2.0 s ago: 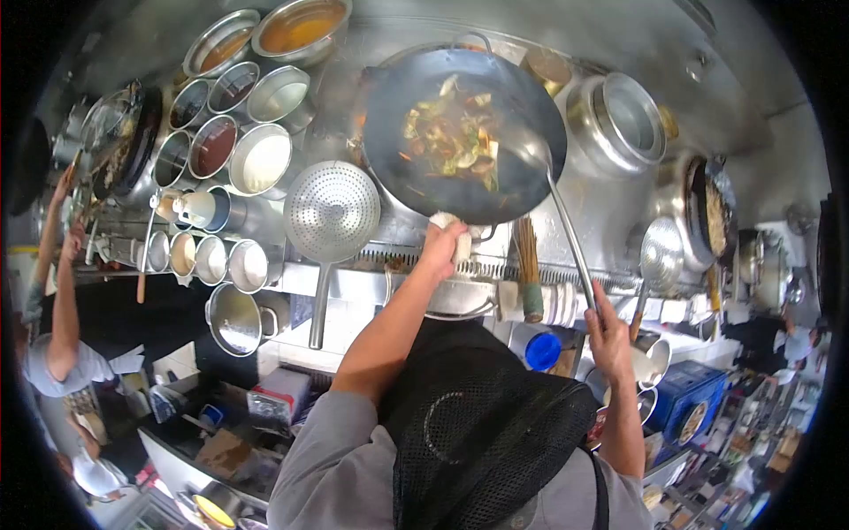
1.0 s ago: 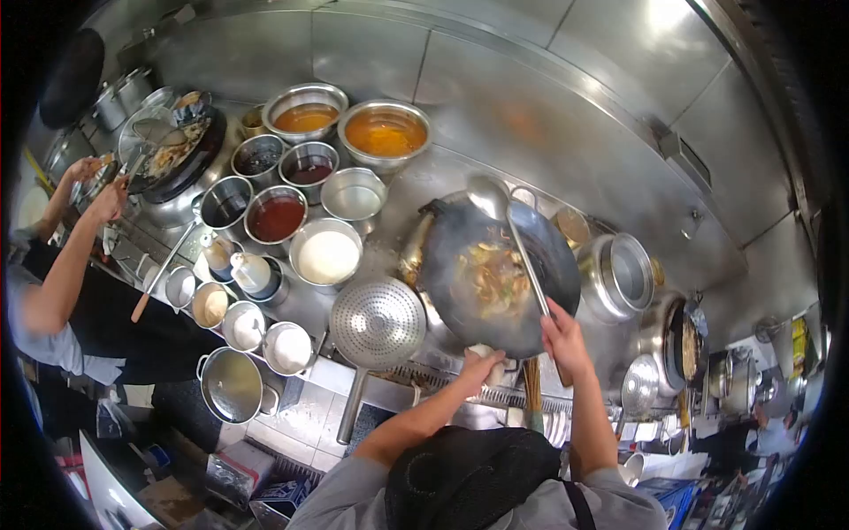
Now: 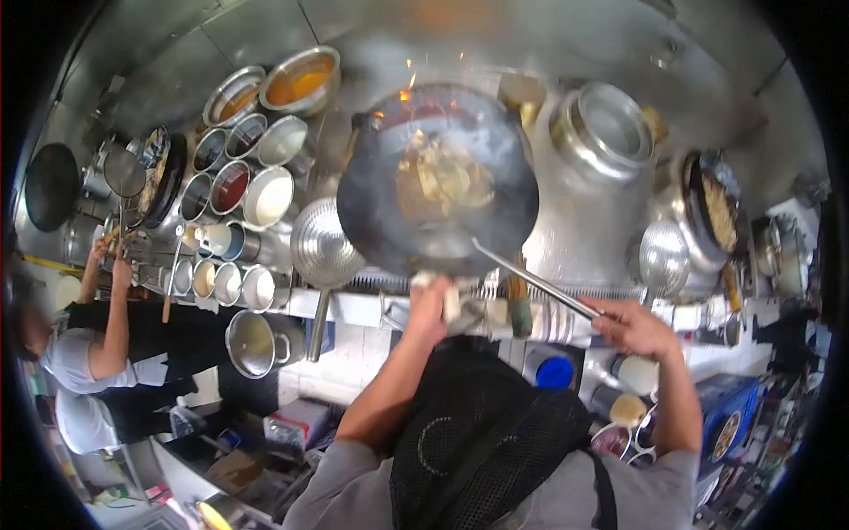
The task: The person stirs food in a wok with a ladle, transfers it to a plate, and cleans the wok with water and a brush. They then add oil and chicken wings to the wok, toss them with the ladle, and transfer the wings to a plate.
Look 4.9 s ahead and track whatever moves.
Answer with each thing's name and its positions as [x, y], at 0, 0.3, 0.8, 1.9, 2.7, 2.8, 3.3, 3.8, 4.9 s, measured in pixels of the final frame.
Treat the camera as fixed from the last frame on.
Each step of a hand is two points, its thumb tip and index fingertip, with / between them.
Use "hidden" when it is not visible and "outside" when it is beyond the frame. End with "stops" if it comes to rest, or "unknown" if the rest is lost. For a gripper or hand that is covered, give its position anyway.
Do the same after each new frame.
black wok: [438, 183] [438, 203] [437, 210] [434, 135] [522, 192] [538, 185] [587, 324] outside outside
steel ladle with wooden handle: [528, 277] [490, 251] [495, 281] [532, 196] [563, 272] [584, 278] [543, 458] outside outside
white cloth: [440, 294] [434, 324] [423, 333] [410, 291] [453, 298] [464, 296] [456, 342] [474, 490] outside
left hand: [447, 269]/[447, 260] [442, 312]/[440, 302] [437, 308]/[437, 297] [419, 275]/[402, 244] [465, 292]/[471, 281] [478, 282]/[482, 268] [471, 346]/[474, 339] [481, 500]/[485, 500] outside
right hand: [593, 317]/[582, 292] [541, 304]/[535, 271] [564, 321]/[555, 289] [517, 274]/[537, 243] [573, 347]/[565, 327] [581, 352]/[575, 330] [517, 480]/[519, 466] outside outside

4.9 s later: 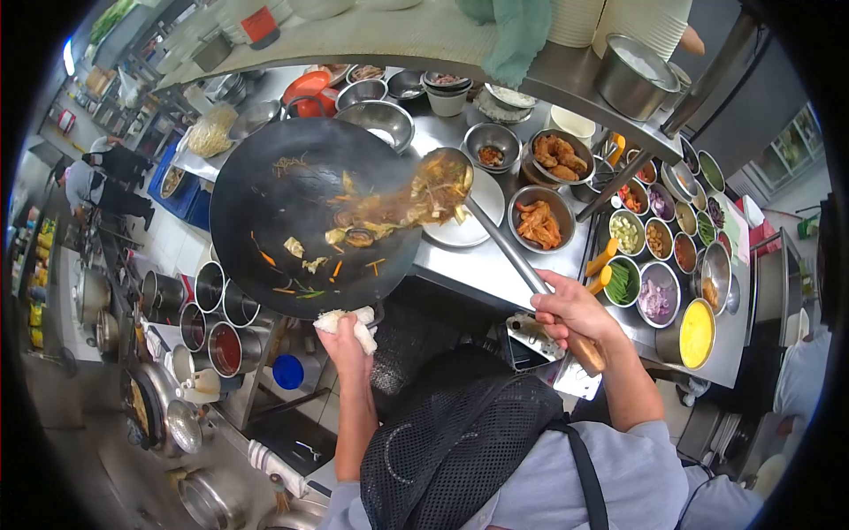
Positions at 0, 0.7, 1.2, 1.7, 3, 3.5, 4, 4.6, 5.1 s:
black wok: [316, 219] [331, 192] [320, 190] [335, 194] [315, 208] [309, 216] [304, 222] [295, 284] [254, 495]
steel ladle with wooden handle: [501, 242] [389, 171] [500, 216] [474, 198] [488, 193] [530, 213] [458, 215] [365, 292] [268, 477]
white cloth: [349, 326] [362, 304] [350, 298] [356, 308] [333, 320] [327, 327] [320, 336] [294, 406] outside
left hand: [351, 313]/[335, 296] [361, 289]/[346, 279] [349, 286]/[333, 273] [353, 294]/[340, 283] [333, 306]/[320, 299] [323, 313]/[314, 303] [317, 322]/[305, 315] [281, 395]/[280, 392] outside
right hand: [534, 300]/[525, 276] [426, 218]/[423, 193] [580, 246]/[548, 223] [548, 230]/[518, 203] [568, 235]/[540, 206] [615, 244]/[579, 220] [556, 240]/[513, 217] [463, 330]/[428, 313] [295, 457]/[272, 452]

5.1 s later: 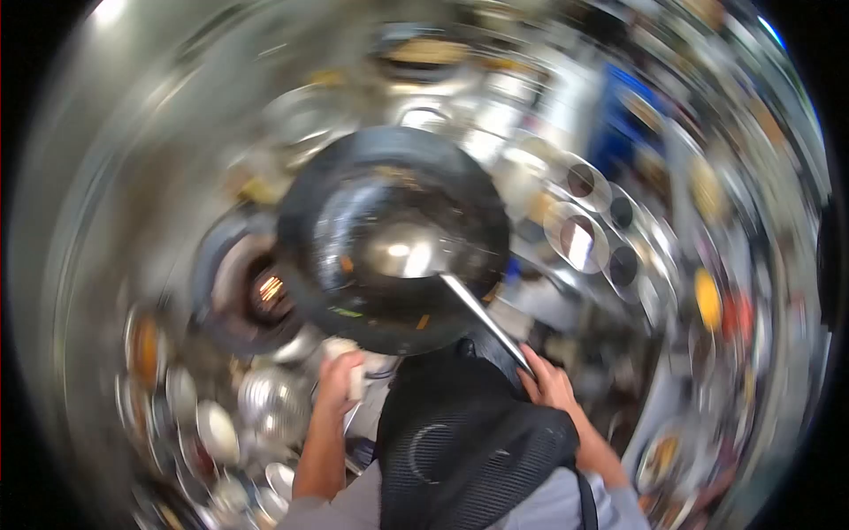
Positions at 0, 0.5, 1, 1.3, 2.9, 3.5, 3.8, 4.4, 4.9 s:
black wok: [393, 240] [266, 290] [265, 283] [265, 283] [262, 290] [266, 287] stops
steel ladle with wooden handle: [471, 305] [303, 178] [287, 154] [333, 122] hidden [302, 179] [339, 126] [338, 109] [287, 249]
white cloth: [346, 364] [320, 344] [348, 409] [342, 405] [350, 406] stops
left hand: [369, 349]/[367, 342] [315, 330]/[308, 328] [348, 400]/[332, 403] [350, 400]/[327, 403] [289, 305]/[282, 302] [277, 238]/[268, 241] [306, 285]/[304, 291] [328, 285]/[319, 289] [356, 277]/[311, 262]
right hand: [528, 366]/[534, 337] [339, 195]/[328, 174] [309, 167]/[302, 148] [345, 141]/[347, 125] [350, 127]/[345, 124] [338, 161]/[327, 161] [365, 139]/[354, 123] [349, 103]/[354, 103] [305, 238]/[304, 239]

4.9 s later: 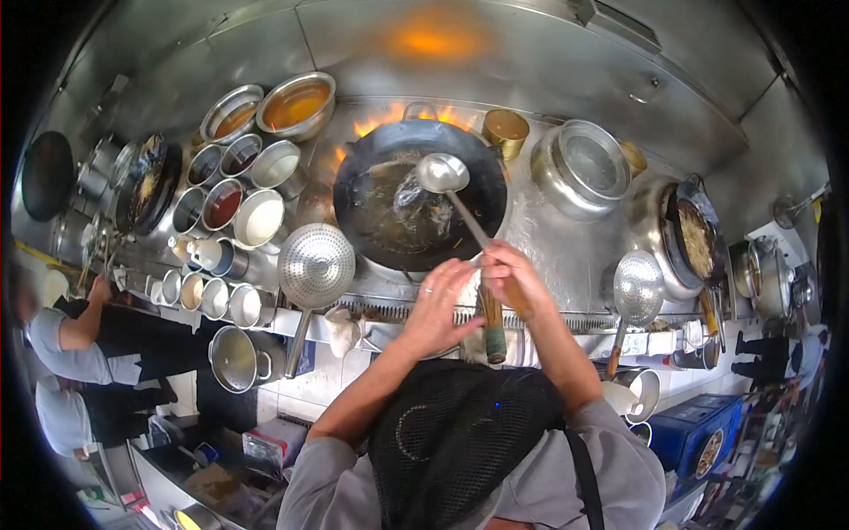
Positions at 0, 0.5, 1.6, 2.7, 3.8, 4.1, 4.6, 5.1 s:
steel ladle with wooden handle: [472, 228] [335, 229] [334, 234] [385, 245] [496, 307] [511, 298] stops
bamboo wok brush: [492, 322] [493, 309] [447, 157] [490, 110] [610, 253] [509, 241] [405, 178] [407, 174]
left hand: [478, 313]/[475, 268] [301, 268]/[287, 252] [314, 285]/[309, 268] [346, 306]/[350, 301] [450, 373]/[450, 344] [465, 381]/[466, 360] [348, 334]/[328, 319] [334, 326]/[328, 311]
right hand: [493, 244]/[490, 240] [482, 333]/[501, 306] [449, 184]/[465, 158] [495, 150]/[519, 116] [616, 298]/[634, 264] [532, 286]/[544, 259] [420, 198]/[428, 180] [418, 194]/[426, 176]

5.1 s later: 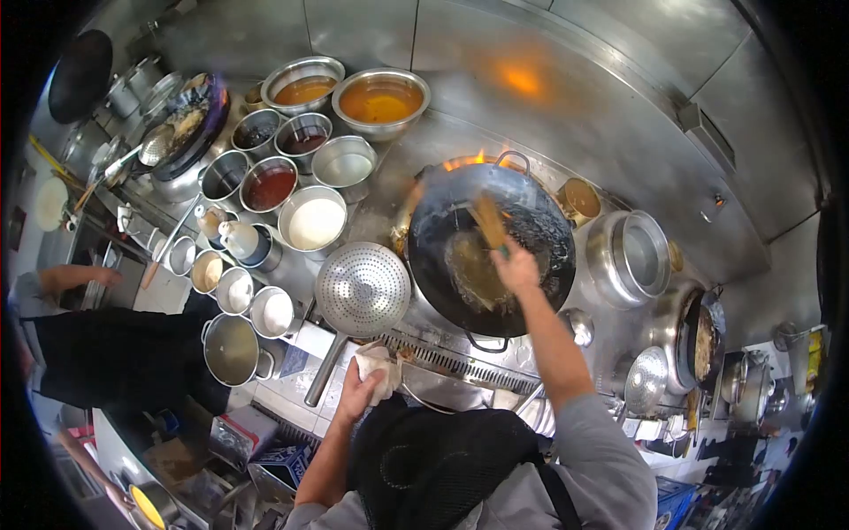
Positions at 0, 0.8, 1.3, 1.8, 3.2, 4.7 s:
white cloth: [378, 370] [364, 387] [346, 382] [347, 373] [349, 357] [344, 388]
bamboo wok brush: [492, 227] [458, 242] [445, 220] [460, 271] [512, 308] [482, 315]
left hand: [382, 369]/[375, 349] [366, 383]/[359, 359] [352, 382]/[345, 358] [351, 367]/[357, 352] [349, 347]/[353, 337] [334, 375]/[342, 365]
right hand: [496, 251]/[507, 233] [459, 269]/[471, 258] [436, 218]/[439, 222] [470, 296]/[475, 277] [533, 336]/[522, 310] [517, 342]/[508, 310]

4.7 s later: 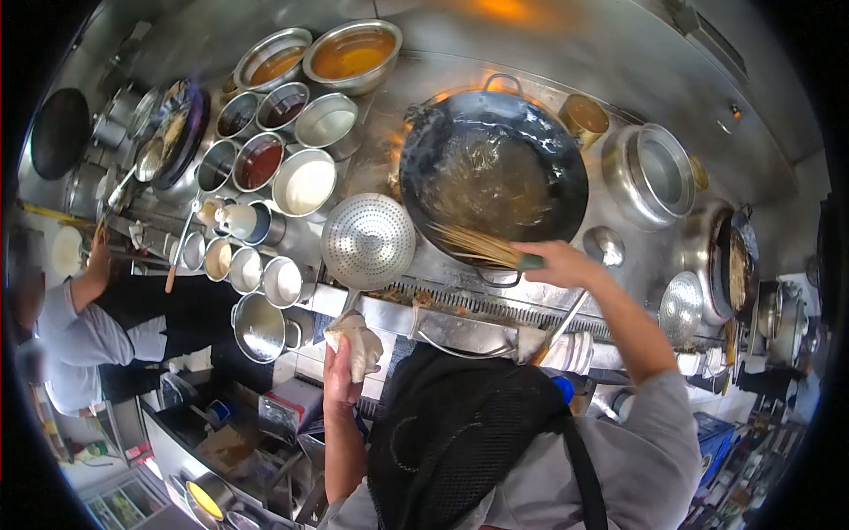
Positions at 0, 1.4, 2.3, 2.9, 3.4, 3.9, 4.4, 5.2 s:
black wok: [494, 180] [494, 180] [498, 181] [498, 183] [516, 173] [592, 197] [509, 173] [500, 180]
white cloth: [356, 344] [355, 333] [475, 276] [474, 277] [490, 284] [514, 292] [457, 258] [426, 297]
bamboo wok brush: [487, 249] [490, 147] [613, 334] [631, 332] [586, 229] [643, 258] [622, 211] [538, 323]
left hand: [341, 333]/[351, 322] [336, 319]/[350, 308] [486, 259]/[490, 262] [489, 265]/[489, 260] [509, 286]/[501, 272] [524, 297]/[514, 265] [474, 263]/[463, 243] [428, 278]/[433, 277]
right hand: [528, 274]/[515, 241] [502, 180]/[510, 154] [591, 357]/[615, 351] [613, 364]/[633, 350] [588, 253]/[574, 234] [652, 273]/[631, 251] [607, 249]/[622, 229] [529, 341]/[549, 327]

